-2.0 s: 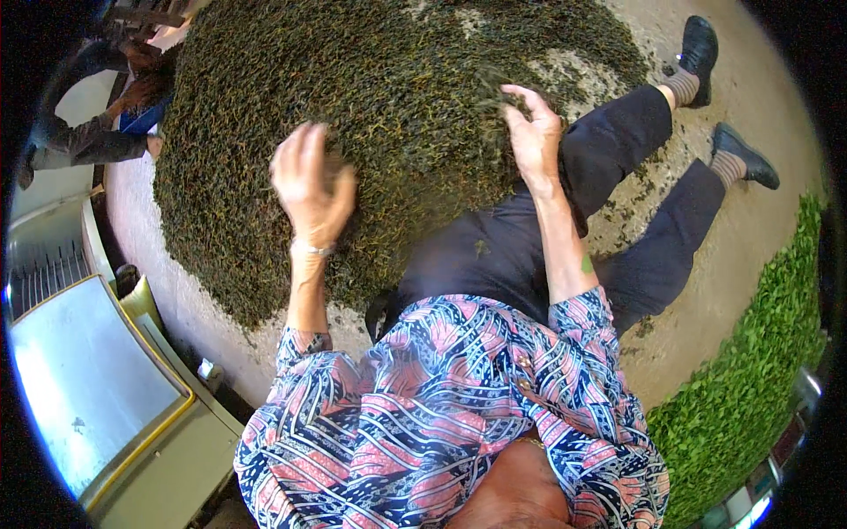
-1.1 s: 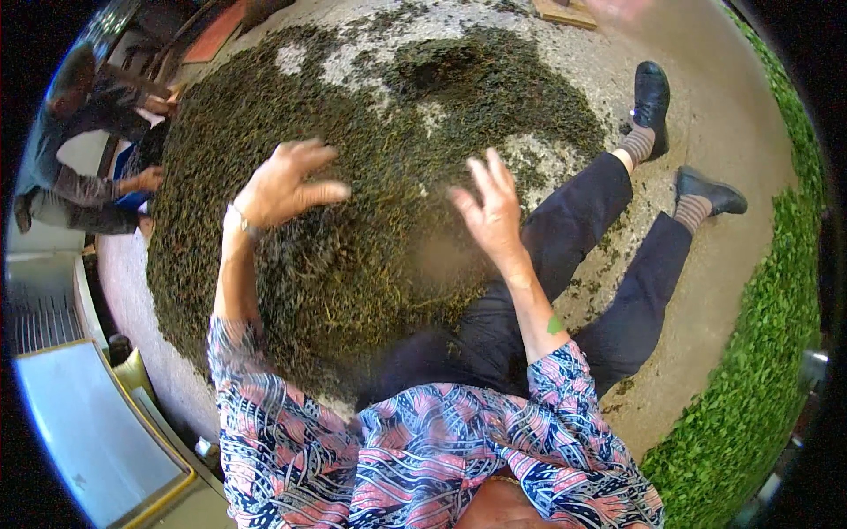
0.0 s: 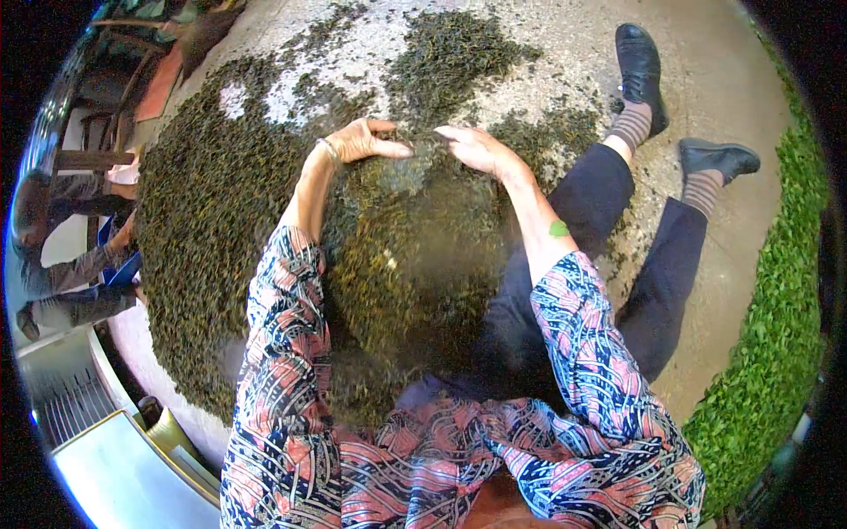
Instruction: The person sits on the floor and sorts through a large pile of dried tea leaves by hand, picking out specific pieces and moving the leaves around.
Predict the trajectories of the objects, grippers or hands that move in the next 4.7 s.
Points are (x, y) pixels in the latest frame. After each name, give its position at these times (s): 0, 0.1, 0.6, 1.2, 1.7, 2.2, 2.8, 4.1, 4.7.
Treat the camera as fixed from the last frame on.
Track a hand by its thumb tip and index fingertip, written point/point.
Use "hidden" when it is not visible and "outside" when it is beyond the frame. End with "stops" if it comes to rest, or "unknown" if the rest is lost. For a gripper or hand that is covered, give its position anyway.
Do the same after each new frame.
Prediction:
pile of dark dried tea leaves: (344, 245) (348, 250) (332, 242) (325, 242) (303, 249) (288, 256) (326, 255) (300, 266) (304, 272)
left hand: (405, 154)/(395, 125) (398, 176)/(398, 141) (387, 229)/(365, 185) (409, 268)/(388, 217) (423, 233)/(404, 192) (430, 233)/(409, 193) (422, 227)/(403, 187) (349, 234)/(310, 194) (359, 266)/(347, 223)
right hand: (454, 148)/(435, 129) (449, 163)/(426, 142) (541, 102)/(553, 90) (433, 61)/(433, 29) (364, 194)/(361, 186) (360, 118)/(331, 98) (477, 88)/(487, 71) (398, 228)/(390, 181) (383, 256)/(363, 191)

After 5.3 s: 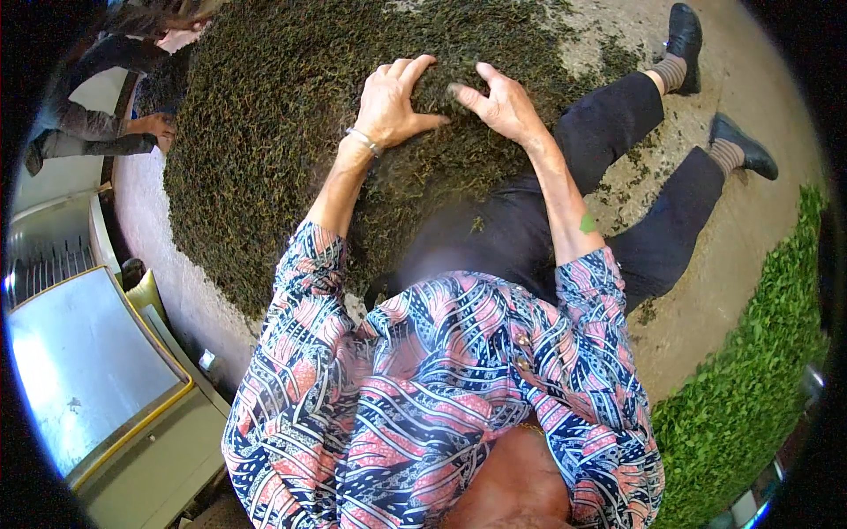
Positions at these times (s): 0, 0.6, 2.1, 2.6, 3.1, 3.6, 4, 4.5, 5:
pile of dark dried tea leaves: (351, 126) (341, 126) (355, 119) (374, 118) (375, 112) (368, 128) (376, 107) stops
left hand: (445, 112)/(436, 51) (433, 85)/(417, 44) (496, 114)/(501, 57) (472, 49)/(467, 48) (454, 196)/(456, 145) (436, 69)/(422, 49) (420, 150)/(398, 125) (427, 81)/(413, 53) (443, 57)/(437, 49)
right hand: (453, 91)/(472, 76) (483, 51)/(481, 54) (495, 62)/(481, 87) (468, 84)/(495, 53) (495, 119)/(514, 85) (483, 76)/(476, 45) (491, 144)/(472, 114) (486, 141)/(491, 118) (492, 137)/(511, 109)

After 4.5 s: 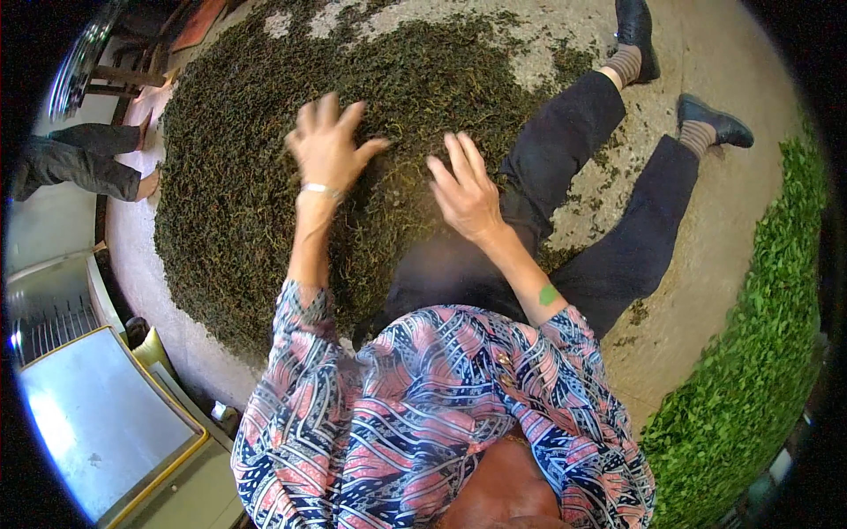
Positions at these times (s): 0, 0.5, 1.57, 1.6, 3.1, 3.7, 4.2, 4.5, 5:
pile of dark dried tea leaves: (331, 159) (334, 155) (331, 154) (331, 151) (315, 161) (312, 166) (284, 164) (296, 180) (264, 214)
small clump of dark tea leaves: hidden hidden hidden hidden hidden hidden (400, 89) (390, 106) (368, 182)
left hand: (372, 127)/(354, 101) (386, 97)/(380, 90) (326, 117)/(302, 116) (322, 111)/(298, 107) (350, 81)/(334, 86) (271, 206)/(270, 179) (281, 191)/(277, 166) (298, 178)/(292, 151) (359, 171)/(350, 158)
right hand: (436, 178)/(436, 157) (442, 172)/(456, 143) (487, 118)/(488, 113) (488, 119)/(488, 113) (465, 111)/(464, 108) (388, 77)/(397, 55) (394, 74)/(392, 79) (393, 94)/(381, 83) (364, 175)/(361, 182)

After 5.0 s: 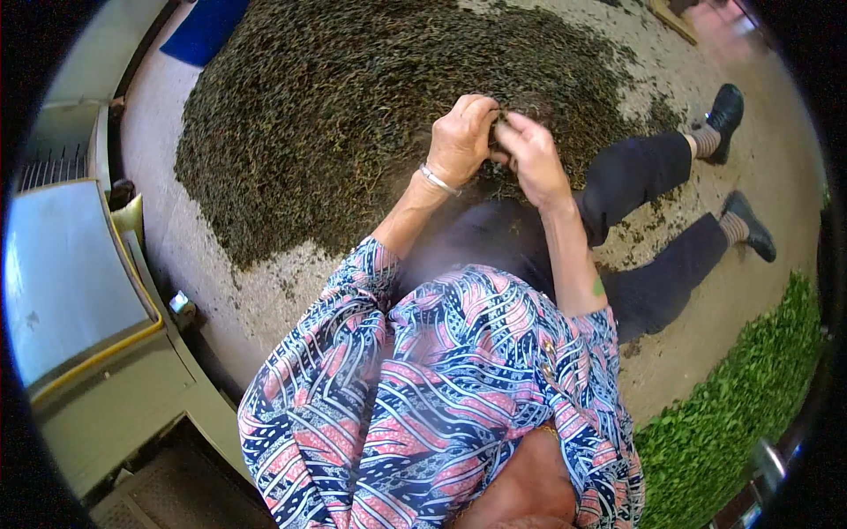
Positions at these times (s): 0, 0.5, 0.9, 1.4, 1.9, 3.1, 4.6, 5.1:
pile of dark dried tea leaves: (371, 106) (386, 115) (402, 120) (403, 118) (392, 119) (420, 117) (347, 153) (342, 168)
small clump of dark tea leaves: (499, 128) (560, 127) (529, 106) (521, 126) (522, 147) (538, 142) hidden hidden
left hand: (493, 115)/(493, 99) (394, 97)/(394, 65) (460, 57)/(457, 50) (504, 125)/(511, 106) (398, 76)/(406, 49) (528, 134)/(530, 122) (424, 152)/(401, 109) (238, 304)/(231, 321)
right hand: (504, 119)/(491, 125) (541, 123)/(555, 113) (529, 106)/(524, 96) (515, 129)/(510, 115) (518, 146)/(516, 132) (537, 143)/(540, 143) (488, 102)/(478, 51) (549, 135)/(543, 106)

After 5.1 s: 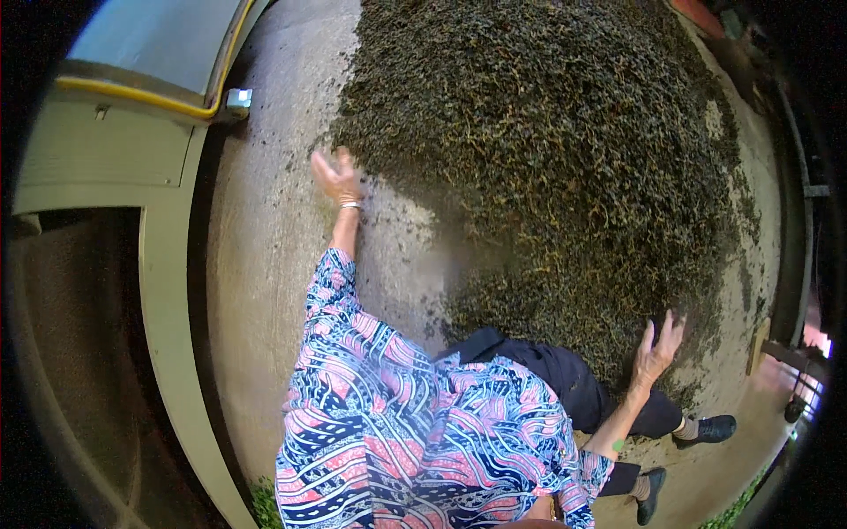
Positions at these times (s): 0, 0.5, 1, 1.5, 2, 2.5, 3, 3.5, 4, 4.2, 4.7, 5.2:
pile of dark dried tea leaves: (543, 165) (535, 144) (523, 112) (553, 121) (518, 115) (523, 134) (523, 175) (580, 207) (616, 244) (636, 260) stops
left hand: (347, 147)/(318, 147) (375, 63)/(364, 52) (449, 72)/(443, 56) (626, 196)/(617, 200) (498, 107)/(507, 87) (360, 28)/(367, 14) (310, 108)/(308, 103) (492, 180)/(489, 154) (651, 207)/(652, 201) (618, 180)/(624, 166) (615, 232)/(629, 242) (627, 269)/(615, 276)
right hand: (653, 321)/(670, 308) (639, 321)/(657, 309) (625, 296)/(641, 285) (621, 297)/(638, 277) (615, 313)/(637, 293) (624, 322)/(643, 308) (618, 318)/(641, 304) (618, 289)/(647, 274) (656, 295)/(657, 292) (639, 300)/(647, 296) (625, 289)/(648, 284) (616, 291)/(618, 301)

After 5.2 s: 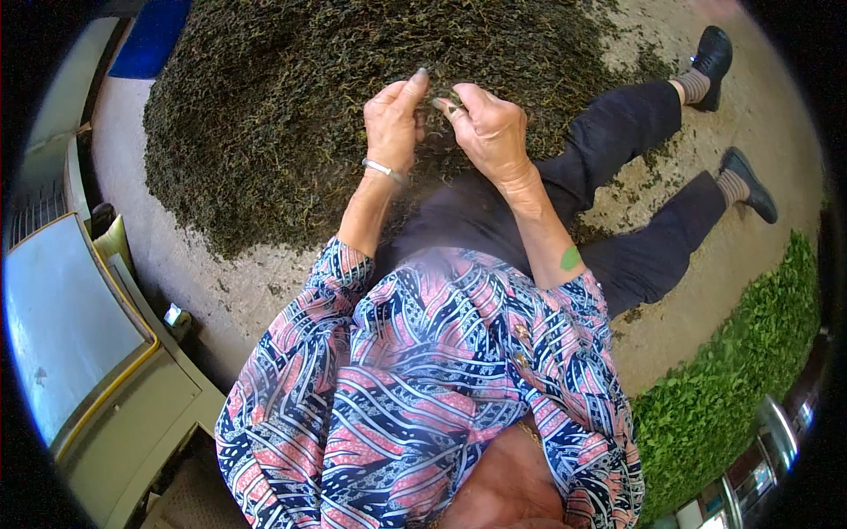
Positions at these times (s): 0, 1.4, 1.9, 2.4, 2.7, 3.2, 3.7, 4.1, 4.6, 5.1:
pile of dark dried tea leaves: (351, 93) (351, 93) (351, 93) (351, 93) (351, 93) (351, 93) (351, 93) (299, 163) (339, 138) (290, 167)
left hand: (426, 76)/(431, 94) (381, 65)/(378, 75) (400, 80)/(395, 60) (404, 77)/(411, 58) (359, 67)/(360, 50) (331, 112)/(325, 95) (283, 272)/(316, 283) (283, 229)/(322, 213) (227, 60)/(250, 38) (236, 195)/(228, 189)
right hand: (447, 101)/(463, 102) (467, 46)/(461, 24) (508, 61)/(502, 74) (510, 95)/(504, 82) (439, 76)/(464, 78) (426, 70)/(449, 80) (470, 97)/(477, 80) (482, 108)/(483, 95) (452, 100)/(455, 81) (434, 119)/(428, 102)

